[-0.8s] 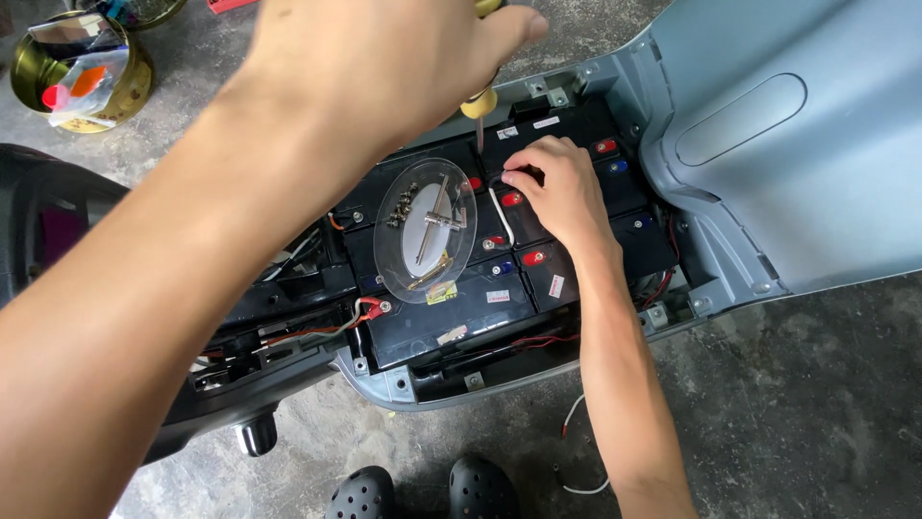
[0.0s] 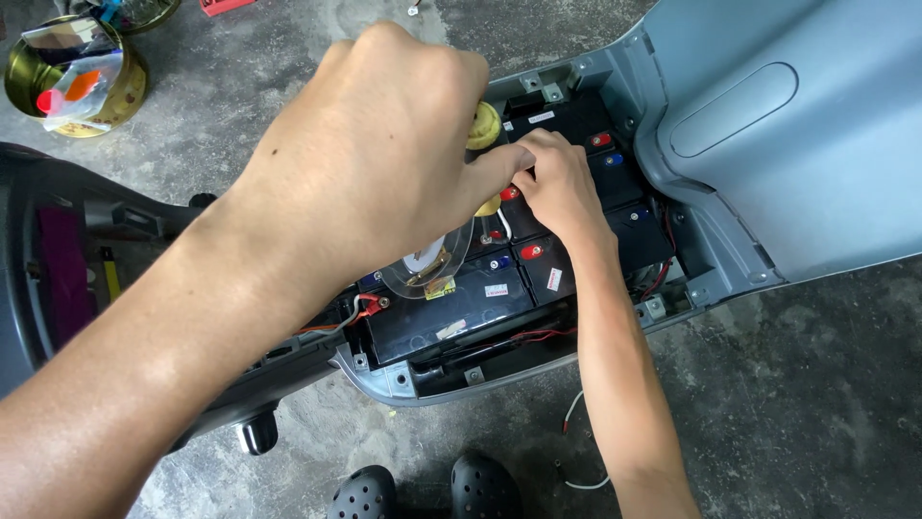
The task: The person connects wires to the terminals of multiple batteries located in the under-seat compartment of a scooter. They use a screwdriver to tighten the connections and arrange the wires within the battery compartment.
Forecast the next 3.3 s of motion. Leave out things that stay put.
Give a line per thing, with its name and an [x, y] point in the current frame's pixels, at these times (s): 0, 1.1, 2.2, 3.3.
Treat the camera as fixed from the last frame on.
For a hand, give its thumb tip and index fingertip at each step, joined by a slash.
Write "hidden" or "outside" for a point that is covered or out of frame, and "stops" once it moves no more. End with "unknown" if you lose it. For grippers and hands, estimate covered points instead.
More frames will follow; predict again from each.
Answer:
left hand: [519, 155]/[442, 112] [497, 144]/[486, 110] [522, 208]/[546, 151] [484, 208]/[515, 118]
right hand: [517, 173]/[516, 146] [513, 175]/[517, 163] [523, 158]/[524, 136] [480, 251]/[492, 226]

